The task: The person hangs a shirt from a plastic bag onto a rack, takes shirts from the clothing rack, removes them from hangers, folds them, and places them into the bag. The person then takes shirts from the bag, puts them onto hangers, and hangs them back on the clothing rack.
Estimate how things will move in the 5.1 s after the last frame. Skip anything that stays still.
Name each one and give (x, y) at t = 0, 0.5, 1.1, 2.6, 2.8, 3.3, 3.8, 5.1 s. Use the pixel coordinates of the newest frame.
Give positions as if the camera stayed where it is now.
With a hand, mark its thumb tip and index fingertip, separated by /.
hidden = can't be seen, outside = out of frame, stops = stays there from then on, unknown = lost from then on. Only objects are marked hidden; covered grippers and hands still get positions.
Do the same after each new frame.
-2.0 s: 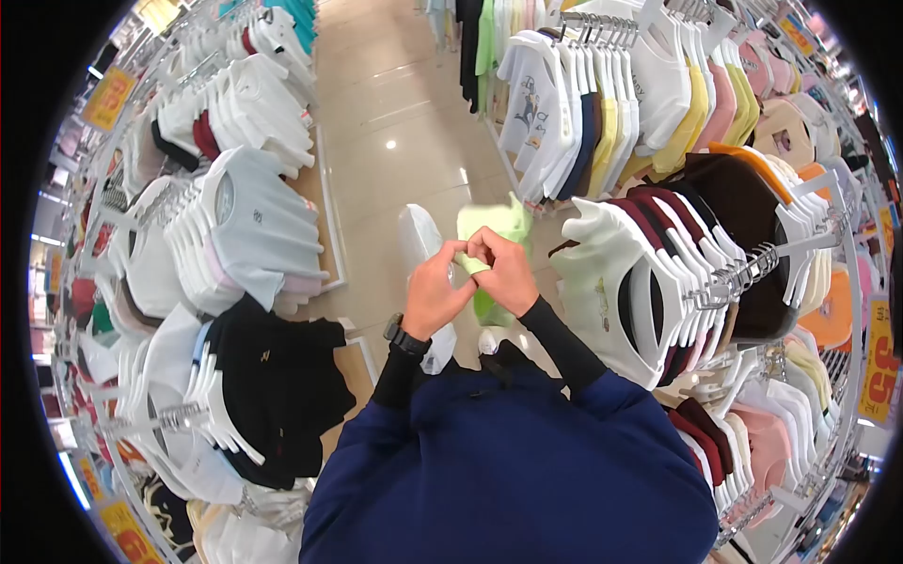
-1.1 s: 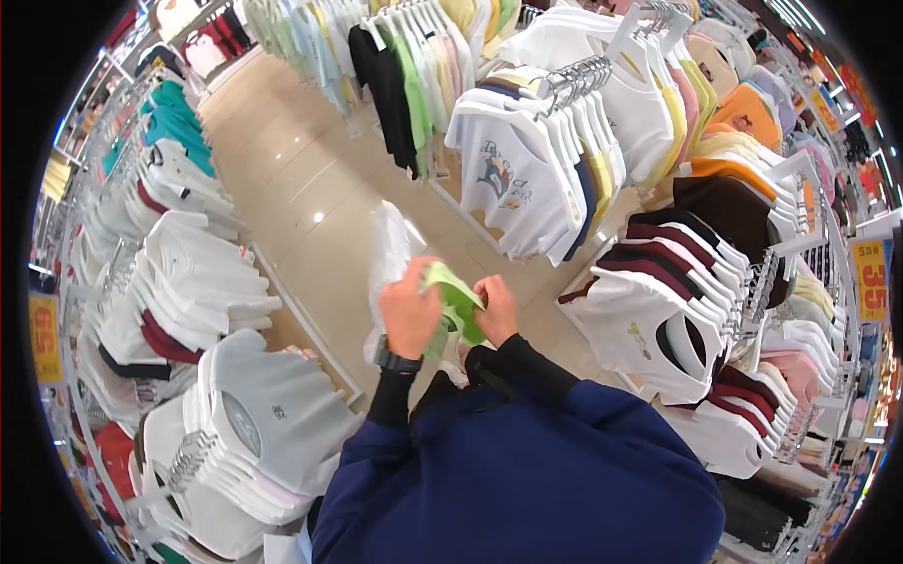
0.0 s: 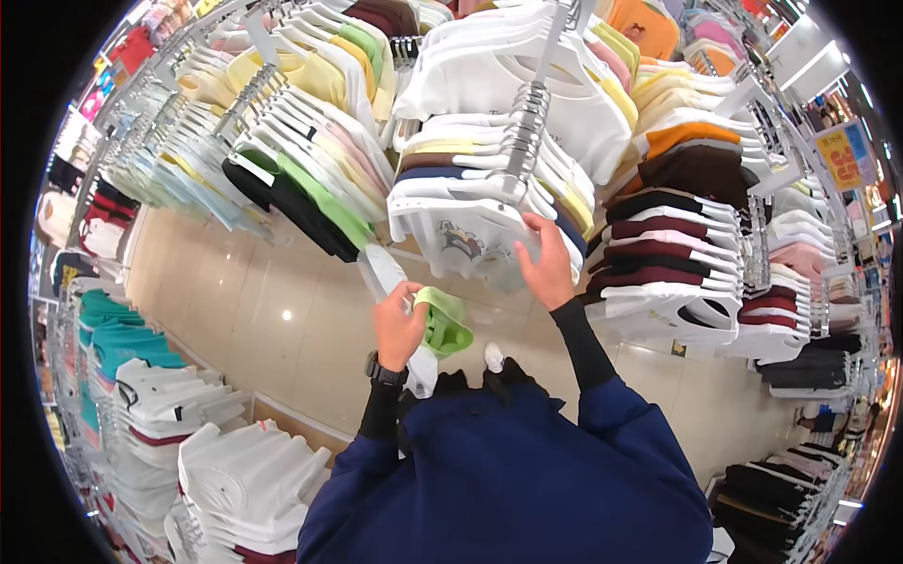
light green T-shirt: (443, 323) (381, 303) (393, 285) (424, 266) (434, 278) (422, 274) (414, 279) (443, 283)
translucent plastic bag: (395, 303) (344, 288) (354, 309) (326, 267) (331, 254) (342, 319) (309, 313) (364, 326)
white hanger: (494, 209) (486, 213) (455, 285) (474, 261) (471, 258) (424, 210) (399, 243) (498, 253)
left hand: (425, 297)/(422, 291) (376, 263)/(373, 259) (370, 252)/(365, 241) (393, 276)/(398, 241) (413, 261)/(417, 233) (407, 247)/(393, 219) (340, 263)/(333, 239) (393, 269)/(385, 249)
right hand: (519, 245)/(527, 220) (515, 247)/(528, 235) (491, 326)/(499, 314) (471, 280)/(482, 253) (464, 273)/(477, 254) (481, 302)/(475, 285) (517, 298)/(522, 290) (515, 275)/(520, 262)

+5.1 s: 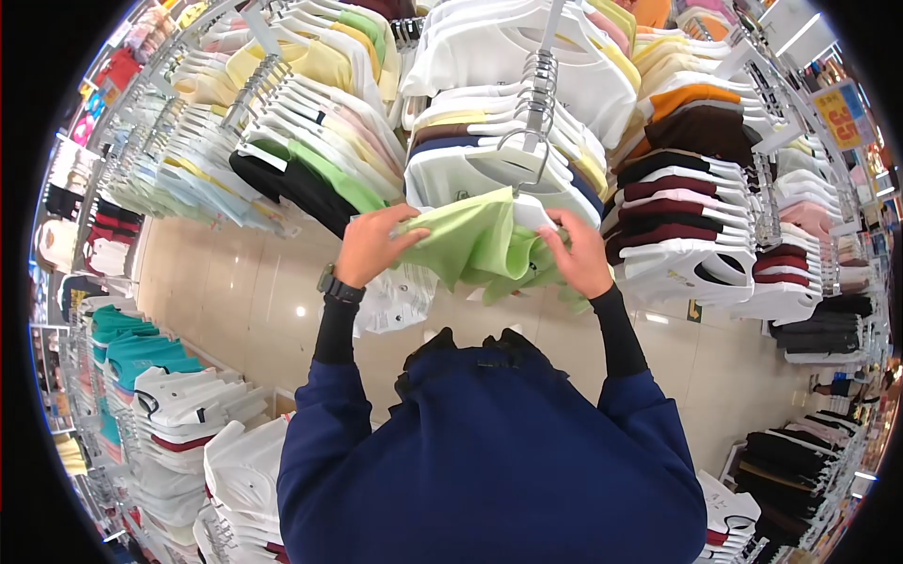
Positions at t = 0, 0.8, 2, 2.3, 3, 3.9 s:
light green T-shirt: (473, 243) (480, 236) (496, 233) (494, 233) (497, 221) (485, 221)
translucent plastic bag: (394, 293) (380, 286) (393, 271) (401, 267) (406, 255) (345, 291)
white hanger: (525, 209) (519, 188) (509, 182) (513, 183) (511, 171) (518, 177)
left hand: (421, 233)/(411, 215) (375, 218)/(372, 202) (392, 197)/(389, 191) (401, 193)/(400, 186) (424, 181)/(425, 162) (312, 276)/(317, 265)
right hand: (542, 230)/(545, 218) (556, 212)/(556, 200) (587, 238)/(596, 225) (579, 240)/(590, 232) (573, 220)/(582, 201) (340, 309)/(340, 297)

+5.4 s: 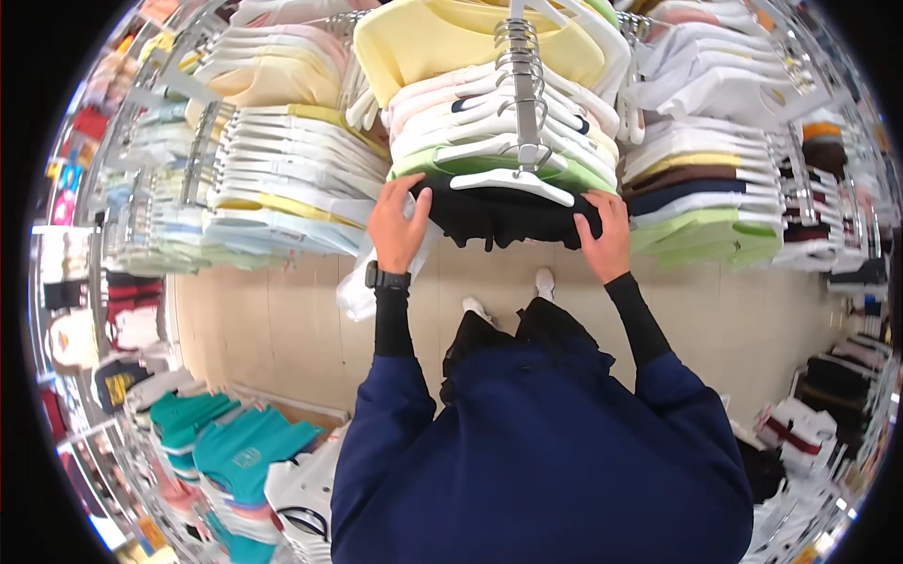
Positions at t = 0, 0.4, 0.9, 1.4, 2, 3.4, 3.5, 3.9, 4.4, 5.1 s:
translucent plastic bag: (370, 275) (405, 306) (423, 268) (434, 284) (449, 276) (455, 304) (456, 309) (474, 305) (454, 279) (426, 308)
black top on white hanger: (504, 211) (507, 237) (502, 226) (498, 225) (527, 231) (541, 240) (542, 241) (542, 239) (511, 209) (502, 214)
left hand: (429, 194)/(420, 176) (453, 226)/(442, 201) (439, 157)/(429, 151) (449, 172)/(437, 169) (539, 178)/(521, 160) (544, 189)/(535, 158) (543, 191)/(534, 159) (540, 194)/(533, 161) (443, 197)/(433, 176) (396, 270)/(389, 258)
right hand: (581, 216)/(589, 198) (594, 242)/(596, 237) (599, 220)/(600, 213) (604, 216)/(616, 196) (567, 183)/(576, 167) (588, 179)/(592, 158) (580, 173)/(583, 152) (585, 181)/(584, 154) (598, 229)/(605, 209) (550, 270)/(543, 266)

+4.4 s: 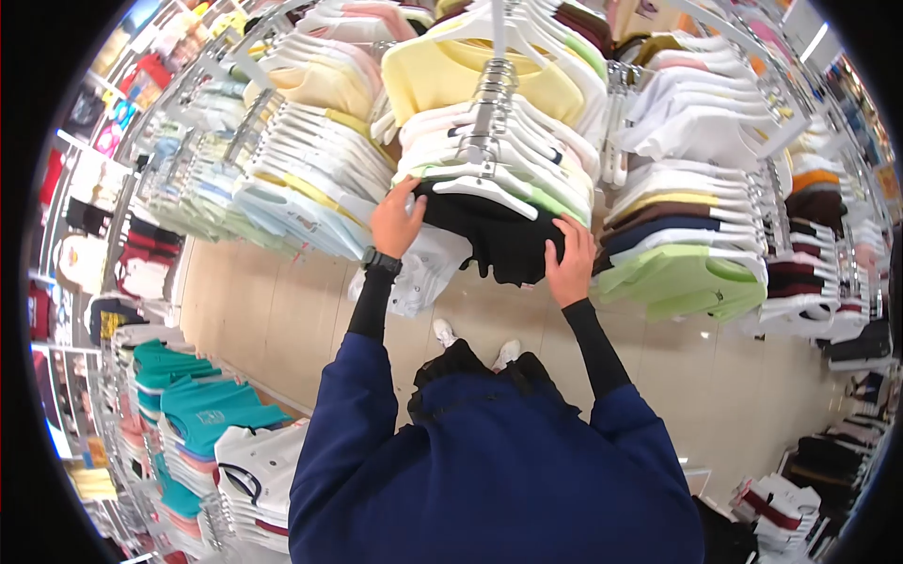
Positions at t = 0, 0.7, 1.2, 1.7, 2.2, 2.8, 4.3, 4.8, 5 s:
translucent plastic bag: (419, 268) (393, 292) (307, 329) (257, 309) (237, 241) (220, 239) (227, 242) stops
black top on white hanger: (491, 230) (471, 227) stops
pale blue T-shirt on hanger: (299, 220) (299, 220) (299, 220) (299, 220) (277, 210) (277, 223) (277, 210) stops
yellow bear-print T-shirt: (310, 193) (310, 193) (310, 193) (310, 193) (298, 186) (276, 189) (337, 229) (396, 263) (392, 282)
white hanger: hidden hidden hidden hidden (254, 169) (251, 172) (249, 181) (170, 473) (188, 532)
left hand: (423, 197)/(418, 180) (375, 254)/(373, 244) (284, 312)/(286, 307) (245, 288)/(252, 279) (225, 204)/(227, 191) (238, 184)/(240, 180) (244, 177)/(246, 171) stops
right hand: (552, 243)/(558, 224) (504, 275)/(497, 270) (336, 265)/(327, 265) (295, 211)/(285, 198) (296, 200)/(292, 197) (276, 187)/(282, 176) (262, 215)/(275, 189) (334, 440)/(438, 483) (316, 499)/(406, 543)

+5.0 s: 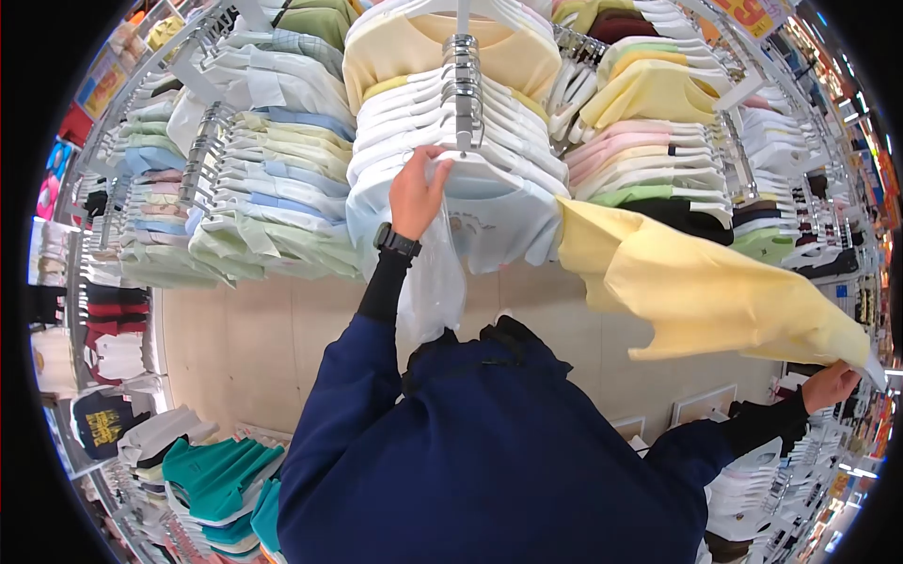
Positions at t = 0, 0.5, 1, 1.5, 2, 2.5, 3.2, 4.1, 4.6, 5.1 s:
translucent plastic bag: (432, 282) (444, 282) (405, 340) (352, 339) (377, 336) (382, 342) (382, 305) (334, 339) (287, 383) (279, 415)
pale blue T-shirt on hanger: (468, 223) (432, 222) stops
yellow bear-print T-shirt: (705, 289) (740, 384) (545, 329) (459, 250) (462, 241) (456, 246) (465, 252) (403, 322) (346, 305) (343, 317)
white hanger: (873, 369) (801, 321) (587, 235) (458, 207) (445, 200) (435, 201) (382, 198) (419, 190) (419, 190) hidden
left hand: (448, 162)/(438, 153) (448, 166)/(432, 153) (440, 222)/(457, 206) (386, 262)/(375, 248) (367, 257)/(357, 247) (351, 264)/(351, 264) (434, 294)/(432, 281) (352, 313)/(357, 305) (241, 342)/(245, 337) (253, 405)/(258, 392)
right hand: (852, 359)/(859, 350) (862, 396)/(865, 386) (642, 257)/(651, 225) (512, 219)/(515, 196) (397, 218)/(401, 211) (399, 205)/(395, 212) (384, 212)/(383, 207) (429, 342)/(421, 304) (420, 267)/(425, 265) (343, 228)/(345, 235)

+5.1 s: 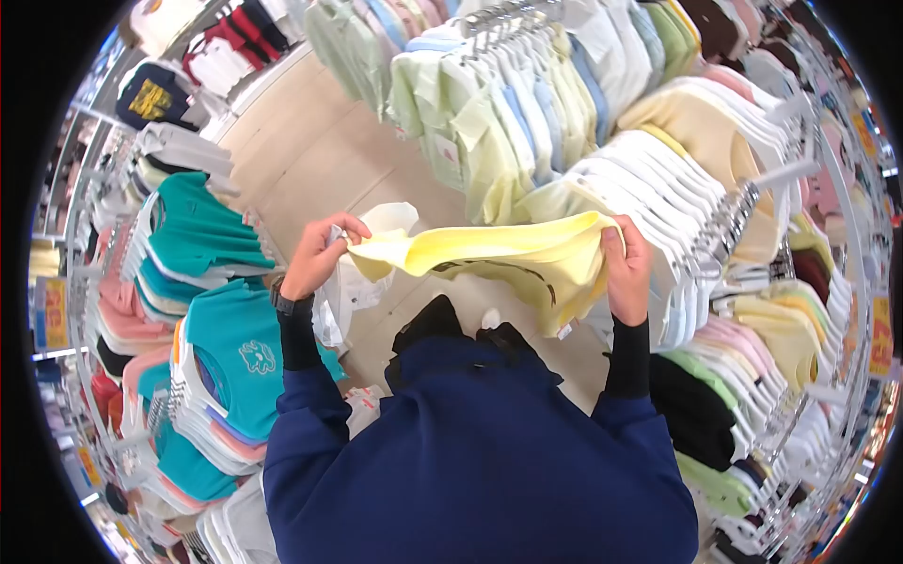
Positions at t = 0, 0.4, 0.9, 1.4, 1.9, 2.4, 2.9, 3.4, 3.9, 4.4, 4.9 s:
translucent plastic bag: (360, 275) (299, 268) (274, 200) (253, 112) (232, 66) (205, 56) (215, 49) (222, 33) (220, 16) outside outside
yellow bear-print T-shirt: (494, 261) (387, 204) (298, 124) (254, 51) (240, 31) (218, 29) (219, 19) (234, 5) outside outside outside
left hand: (345, 242)/(363, 238) (314, 230)/(320, 215) (290, 163)/(293, 147) (249, 94)/(257, 91) (219, 60)/(227, 58) (207, 42)/(214, 37) (217, 40)/(222, 35) (234, 17)/(237, 12) outside outside outside
right hand: (604, 225)/(593, 228) (445, 131)/(437, 145) (281, 70)/(278, 84) (267, 23)/(262, 32) (243, 15)/(240, 23) (227, 8)/(225, 13) (227, 6)/(225, 11) outside outside outside outside

